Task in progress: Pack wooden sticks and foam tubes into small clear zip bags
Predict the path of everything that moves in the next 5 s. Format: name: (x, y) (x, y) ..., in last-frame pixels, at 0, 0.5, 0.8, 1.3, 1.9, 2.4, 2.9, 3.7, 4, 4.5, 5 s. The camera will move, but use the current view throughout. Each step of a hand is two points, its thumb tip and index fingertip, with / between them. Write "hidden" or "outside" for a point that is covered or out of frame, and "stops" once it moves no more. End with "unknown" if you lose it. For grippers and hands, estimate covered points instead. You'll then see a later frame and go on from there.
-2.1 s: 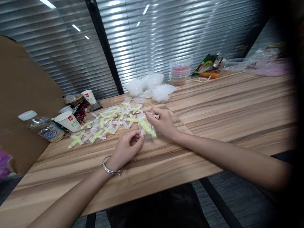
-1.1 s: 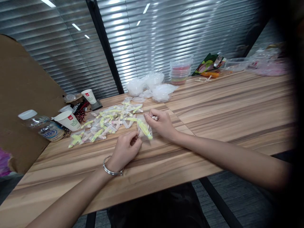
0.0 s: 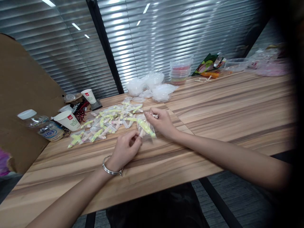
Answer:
clear zip bag with yellow tube and sticks: (146, 128) (141, 123) stops
small bundle of wooden sticks: (155, 116) hidden hidden hidden hidden hidden hidden (151, 128) stops
left hand: (139, 138)/(142, 142) (134, 132)/(136, 137) (134, 132)/(136, 137) (134, 132)/(137, 136) (136, 132)/(140, 136) (140, 133)/(142, 136) (138, 136)/(139, 140) (133, 130)/(133, 136) (134, 129)/(134, 136) stops
right hand: (146, 113)/(153, 120) (135, 127)/(137, 126) (136, 132)/(137, 130) (137, 129)/(138, 131) (136, 130)/(141, 133) (136, 128)/(144, 134) (136, 129)/(143, 137) (137, 134)/(134, 131) (137, 134)/(135, 131) (138, 134)/(136, 133) (139, 134)/(136, 133)

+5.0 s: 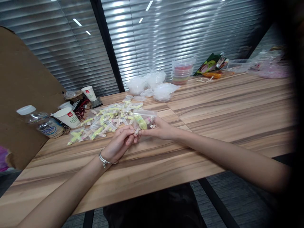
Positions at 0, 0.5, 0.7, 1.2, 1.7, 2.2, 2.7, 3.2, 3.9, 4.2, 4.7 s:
left hand: (135, 130)/(134, 137) (137, 129)/(137, 133) (137, 129)/(135, 128) (137, 129)/(135, 129) (136, 128)/(134, 128) (136, 129)/(133, 129) (136, 130)/(133, 128) (136, 131)/(134, 129) (137, 130)/(131, 129) (136, 128)/(139, 125) (139, 131)/(141, 126)
right hand: (139, 133)/(136, 132) (139, 132)/(136, 130) (140, 131)/(137, 128) (139, 130)/(137, 128) (138, 129)/(137, 126) (137, 129)/(141, 130) (139, 132)/(138, 133) (140, 132)/(139, 130) (139, 129)/(141, 132) (139, 128)/(138, 129) (140, 122)/(143, 128)

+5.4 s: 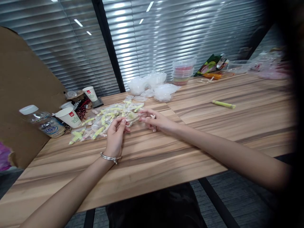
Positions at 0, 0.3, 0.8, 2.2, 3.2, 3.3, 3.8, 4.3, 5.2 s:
clear zip bag with yellow tube and sticks: (133, 118) (137, 123) (138, 122) (131, 119) (131, 119) (131, 119) (131, 119) (131, 119) hidden
small bundle of wooden sticks: (154, 122) (154, 116) (155, 114) hidden hidden hidden hidden hidden (155, 118)
left hand: (126, 120)/(127, 119) (128, 120)/(129, 124) (132, 122)/(132, 125) (115, 121)/(108, 119) (122, 124)/(116, 116) (122, 124)/(116, 116) (121, 123)/(117, 117) (122, 124)/(119, 118) (131, 122)/(140, 119)
right hand: (142, 119)/(139, 113) (143, 117)/(146, 121) (143, 115)/(145, 119) (172, 98)/(168, 89) (167, 102)/(162, 94) (167, 102)/(163, 94) (167, 101)/(162, 94) (166, 99)/(161, 87) (143, 117)/(140, 113)

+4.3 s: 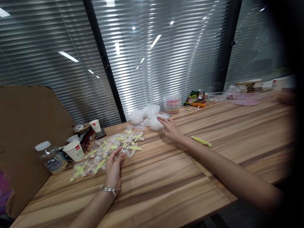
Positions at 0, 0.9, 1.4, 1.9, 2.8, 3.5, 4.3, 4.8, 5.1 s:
small clear zip bag: hidden (139, 161) (138, 165) (133, 162) (131, 162) (134, 162) (136, 167) stops
small bundle of wooden sticks: hidden (154, 147) (153, 151) (151, 156) (147, 148) (148, 143) (138, 163) (137, 166) (135, 166)
left hand: (124, 154)/(121, 148) (133, 153)/(140, 149) (134, 153)/(144, 153) (130, 150)/(139, 154) (130, 152)/(135, 149) (132, 152)/(140, 153) (135, 155)/(145, 157) (135, 154)/(145, 157) (134, 154)/(141, 157)
right hand: (163, 128)/(157, 119) (143, 148)/(141, 144) (142, 151)/(140, 148) (146, 147)/(140, 142) (145, 148)/(143, 145) (144, 145)/(143, 142) (142, 154)/(142, 153) (142, 155)/(140, 158) (142, 159)/(136, 157)

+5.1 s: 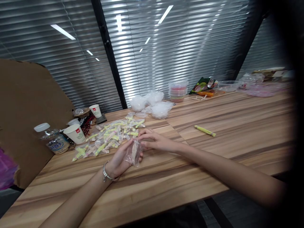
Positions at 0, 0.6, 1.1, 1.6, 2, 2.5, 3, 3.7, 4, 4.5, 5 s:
small clear zip bag: (134, 153) (136, 130) (135, 134) (137, 133) (138, 132) (139, 135) (141, 138) (142, 140) (144, 141) (142, 138) (142, 141)
small bundle of wooden sticks: (135, 151) (136, 131) (134, 133) (135, 134) (137, 134) (137, 136) (139, 138) stops
left hand: (134, 140)/(142, 143) (129, 135)/(131, 134) (130, 138)/(129, 136) (132, 138)/(132, 137) (132, 139)/(133, 135) (134, 140)/(135, 135) (137, 142)/(139, 142) (137, 142)/(138, 140) (140, 144)/(141, 141) (132, 140)/(132, 138) (137, 142)/(134, 137)
right hand: (142, 145)/(136, 142) (146, 129)/(146, 131) (144, 138)/(138, 135) (144, 133)/(140, 133) (146, 127)/(147, 134) (146, 131)/(148, 137) (145, 133)/(144, 135) (145, 137)/(139, 130) (144, 137)/(141, 134) (146, 135)/(146, 132) (147, 137)/(148, 136)

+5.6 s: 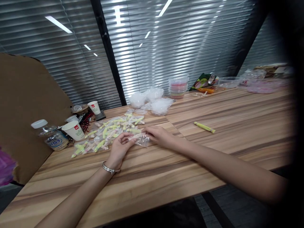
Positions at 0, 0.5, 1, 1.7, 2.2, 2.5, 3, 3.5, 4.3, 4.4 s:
small clear zip bag: (141, 139) (139, 137) (143, 138) (138, 133) stops
yellow foam tube: (204, 127) (204, 127) (204, 127) (204, 127) hidden hidden hidden (161, 156) (148, 123) (147, 124)
right hand: (146, 136)/(141, 134) (146, 134)/(141, 132) (147, 134)/(142, 134) (174, 116)/(172, 115) unknown

